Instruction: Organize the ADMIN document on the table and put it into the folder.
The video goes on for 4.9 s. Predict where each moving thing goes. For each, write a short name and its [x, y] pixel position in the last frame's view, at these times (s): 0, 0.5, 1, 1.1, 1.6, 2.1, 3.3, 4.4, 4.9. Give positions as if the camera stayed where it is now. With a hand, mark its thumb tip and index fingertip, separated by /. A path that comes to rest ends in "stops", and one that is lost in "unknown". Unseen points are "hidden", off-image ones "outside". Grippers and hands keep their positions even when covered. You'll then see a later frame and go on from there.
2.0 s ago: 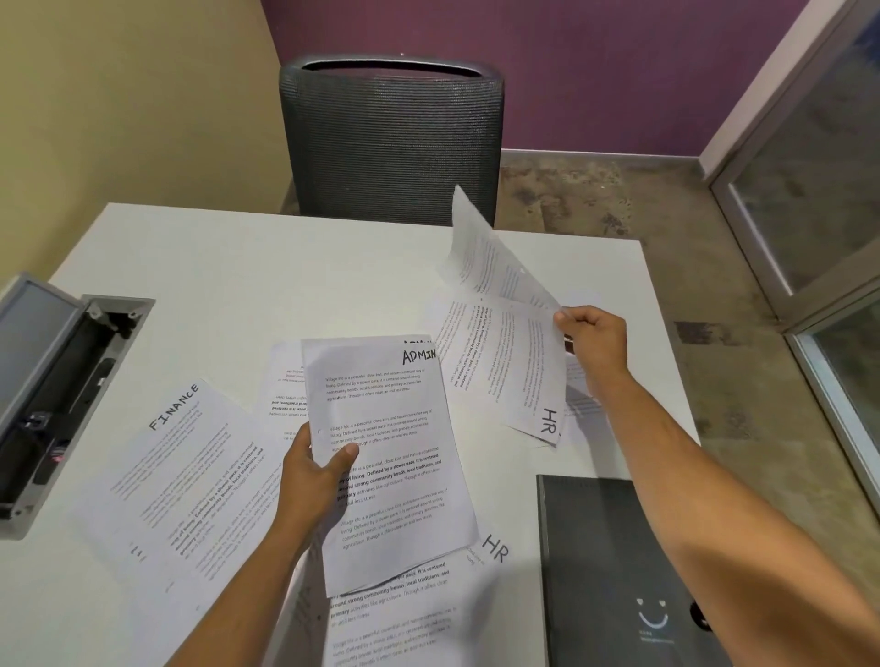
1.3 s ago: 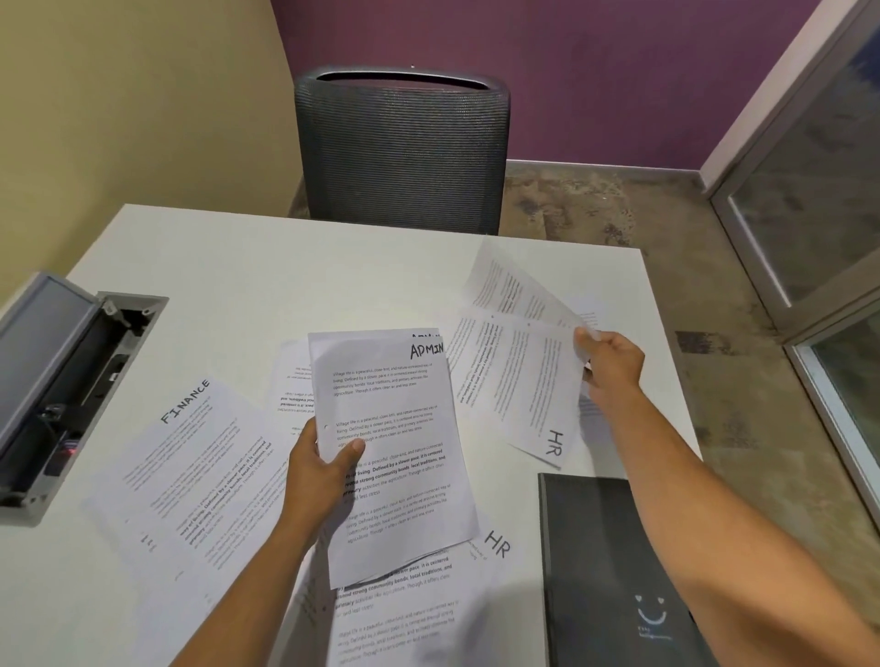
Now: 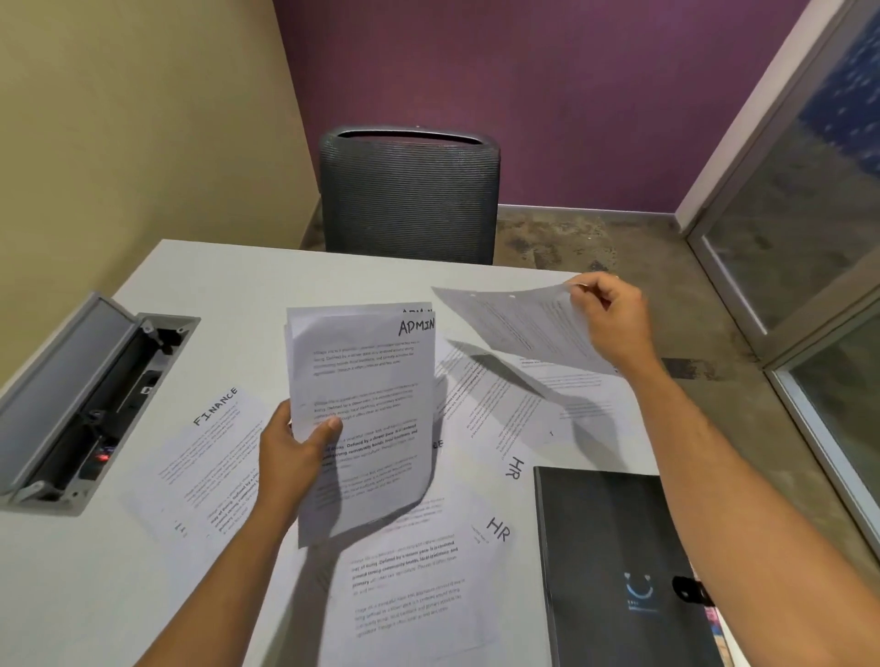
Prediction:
stack of ADMIN papers: [363, 417] [304, 441] [293, 436] [293, 435] [311, 451] [354, 521] [447, 560] [456, 560] [445, 552]
FINANCE sheet: [529, 326] [502, 358] [499, 395] [497, 395] [487, 393] stops
FINANCE sheet: [213, 465] [213, 465] [213, 465] [213, 465] [213, 465] [213, 465] [216, 490] [236, 486] [223, 486]
HR sheet: hidden [234, 603] [234, 603] [234, 603] [234, 603] [234, 603] [168, 551] [217, 531] [250, 579]
left hand: [338, 418]/[319, 403] [286, 442]/[269, 429] [271, 439]/[255, 427] [272, 438]/[258, 424] [298, 457]/[288, 436] [323, 520]/[322, 491] [245, 594]/[234, 604] [290, 565]/[264, 580] [235, 567]/[159, 577]
right hand: [577, 289]/[566, 291] [598, 364]/[589, 360] [561, 420]/[563, 407] [552, 427]/[572, 419] [441, 473]/[457, 456] [399, 530]/[400, 502] [481, 569]/[490, 544] [488, 568]/[497, 540] [480, 563]/[487, 534]

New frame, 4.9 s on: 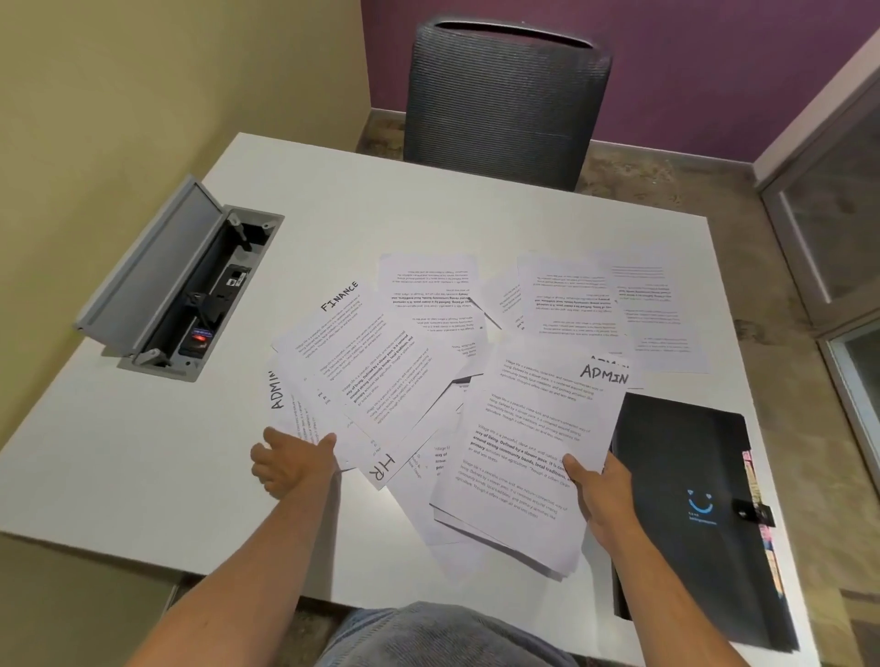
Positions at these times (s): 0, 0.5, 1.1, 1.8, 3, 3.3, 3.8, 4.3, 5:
stack of ADMIN papers: [529, 450] [541, 443] [466, 445] [475, 466] [493, 469] [486, 463] [490, 455] [515, 449] [514, 467]
single ADMIN sheet: [291, 406] [296, 388] [279, 393] [354, 411] [500, 464] [493, 462] hidden hidden hidden
left hand: [336, 440]/[272, 439] [312, 406]/[274, 386] [273, 350]/[269, 315] [376, 385]/[382, 362] [436, 334]/[402, 324] [432, 419]/[435, 435] [450, 409]/[447, 411] [426, 391]/[407, 426] [429, 407]/[450, 402]
right hand: [564, 461]/[570, 439] [568, 450]/[578, 430] [498, 441]/[496, 421] [512, 457]/[515, 436] [536, 451]/[524, 437] [527, 459]/[518, 438] [529, 472]/[530, 445] [556, 465]/[556, 446] [558, 471]/[556, 455]

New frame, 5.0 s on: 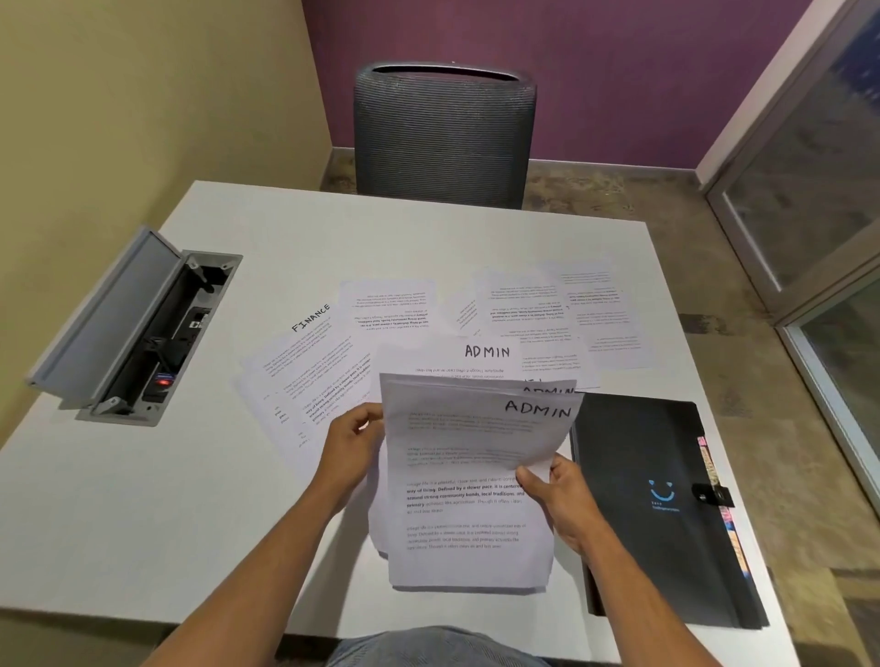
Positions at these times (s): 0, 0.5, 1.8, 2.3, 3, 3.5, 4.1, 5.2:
stack of ADMIN papers: [470, 474] [463, 468] [461, 476] [459, 481] [457, 488] [453, 475] [459, 375] [478, 425]
left hand: [383, 424]/[402, 417] [405, 420]/[398, 444] [375, 407]/[361, 392] [398, 401]/[378, 440] [385, 391]/[385, 418] [413, 412]/[387, 352] [409, 363]/[406, 344] [429, 436]/[420, 419]
right hand: [514, 474]/[513, 459] [510, 470]/[508, 448] [516, 470]/[513, 457] [521, 471]/[516, 456] [514, 477]/[512, 463] [505, 474]/[513, 447] [523, 416]/[524, 402] [505, 450]/[513, 430]

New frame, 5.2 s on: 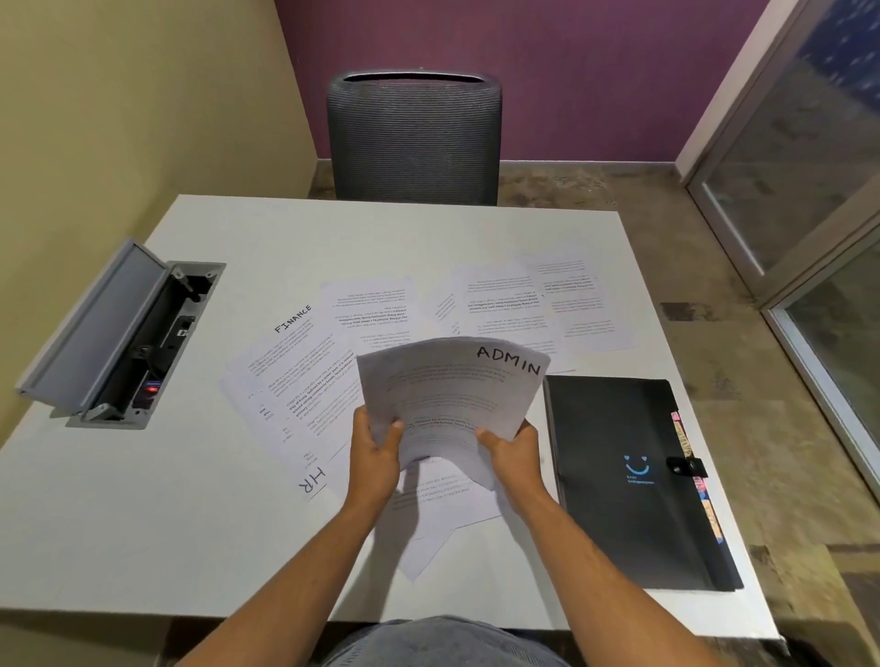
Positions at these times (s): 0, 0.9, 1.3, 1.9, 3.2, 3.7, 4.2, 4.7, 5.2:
stack of ADMIN papers: [448, 406] [459, 410] [461, 398] [437, 435] [580, 461] [717, 467] [817, 468] [848, 479] [843, 473]
black expanding folder with smiley logo: [634, 474] [634, 474] [634, 474] [634, 474] [634, 474] [634, 474] [634, 474] [653, 468] [676, 479]
left hand: [401, 418]/[391, 402] [409, 436]/[394, 421] [372, 430]/[361, 409] [356, 429]/[348, 417] [560, 469]/[533, 432] [633, 448]/[632, 460] [696, 488]/[644, 448] [711, 486]/[646, 441] [723, 482]/[654, 437]
right hand: [477, 430]/[484, 410] [525, 448]/[525, 425] [538, 415]/[537, 398] [512, 439]/[516, 421] [663, 498]/[662, 480] [775, 511]/[771, 510] [864, 539]/[870, 534] [875, 563]/outside [872, 550]/[879, 542]

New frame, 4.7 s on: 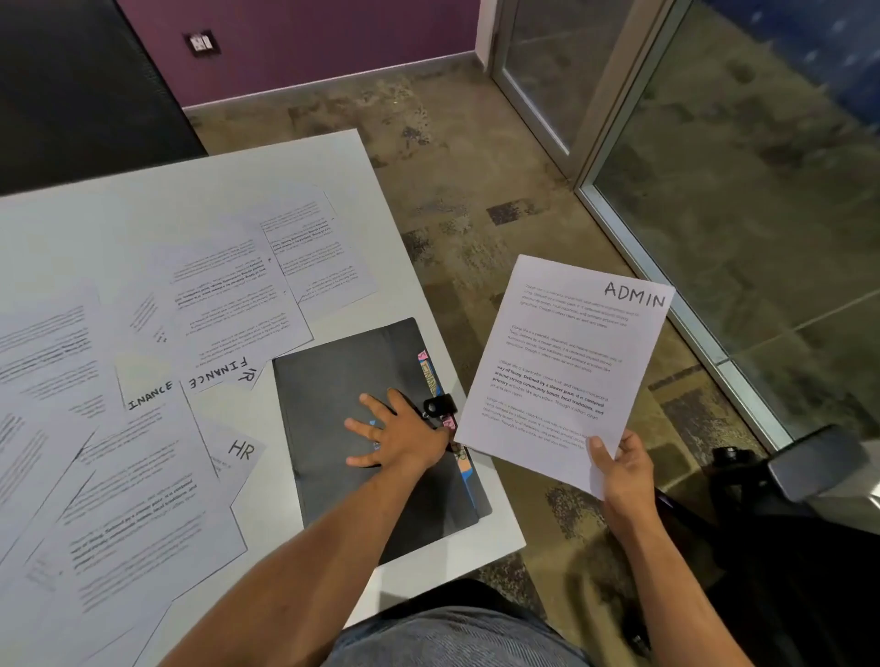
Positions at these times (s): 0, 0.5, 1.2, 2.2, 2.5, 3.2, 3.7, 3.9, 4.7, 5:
stack of ADMIN papers: [564, 369] [559, 365] [555, 339] [520, 296] [514, 299] [473, 294] [370, 377] [345, 390] [323, 388] [306, 396]
black expanding folder with smiley logo: [374, 433] [377, 446] [376, 458] [336, 453] [331, 453] [319, 452] [318, 458] [311, 453] stops
left hand: [454, 419]/[393, 393] [438, 424]/[390, 390] [388, 400]/[383, 363] [393, 441]/[318, 382] [400, 439]/[309, 383] [339, 427]/[318, 374] [342, 420]/[312, 367] [339, 414]/[312, 363] [329, 414]/[304, 357] [323, 411]/[303, 359]
right hand: [590, 442]/[597, 430] [584, 432]/[590, 422] [580, 407]/[589, 395] [547, 372]/[560, 359] [542, 376]/[553, 364] [529, 358]/[540, 345] [459, 369]/[455, 323] [443, 362]/[424, 306] [407, 375]/[399, 328] [379, 401]/[369, 343]

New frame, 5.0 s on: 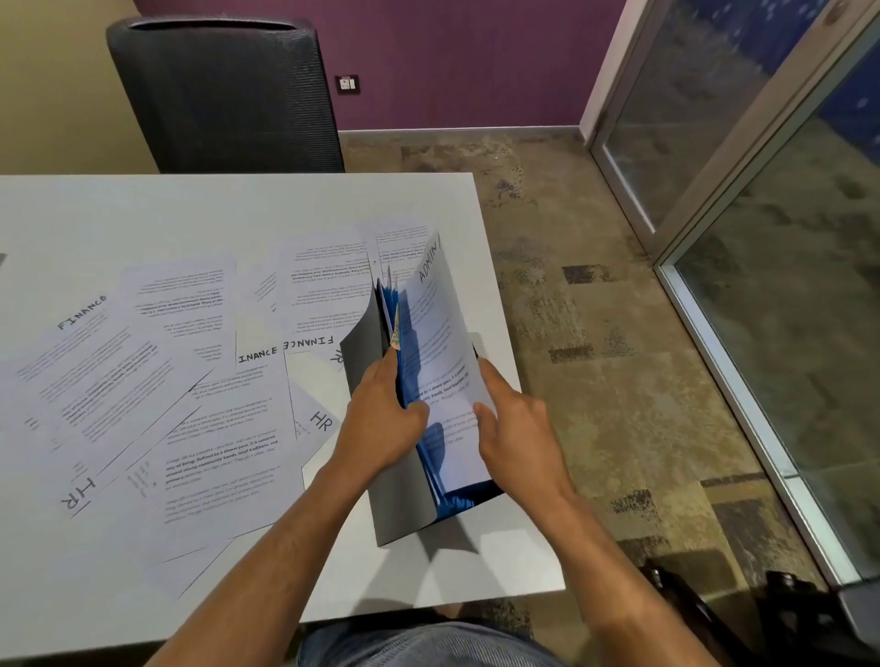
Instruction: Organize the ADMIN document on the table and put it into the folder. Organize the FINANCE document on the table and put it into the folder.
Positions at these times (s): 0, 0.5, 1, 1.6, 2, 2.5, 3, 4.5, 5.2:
stack of ADMIN papers: [443, 369] [441, 384] [428, 364] [436, 371] [451, 399] [451, 399] hidden hidden hidden
black expanding folder with smiley logo: [419, 419] [433, 407] [435, 405] [439, 406] [444, 410] [442, 408] [457, 407] [427, 431] [419, 428]
left hand: [423, 396]/[415, 349] [429, 400]/[419, 341] [433, 400]/[420, 338] [434, 405]/[420, 342] [436, 409]/[423, 342] [449, 405]/[428, 345] [496, 414]/[451, 351] [357, 451]/[356, 438] [211, 499]/[150, 501]
right hand: [478, 398]/[479, 347] [463, 408]/[465, 354] [453, 449]/[449, 375] [451, 440]/[452, 377] [472, 381]/[475, 360] [488, 365]/[479, 347] [521, 364]/[520, 376] [436, 429]/[454, 402] [280, 504]/[296, 457]

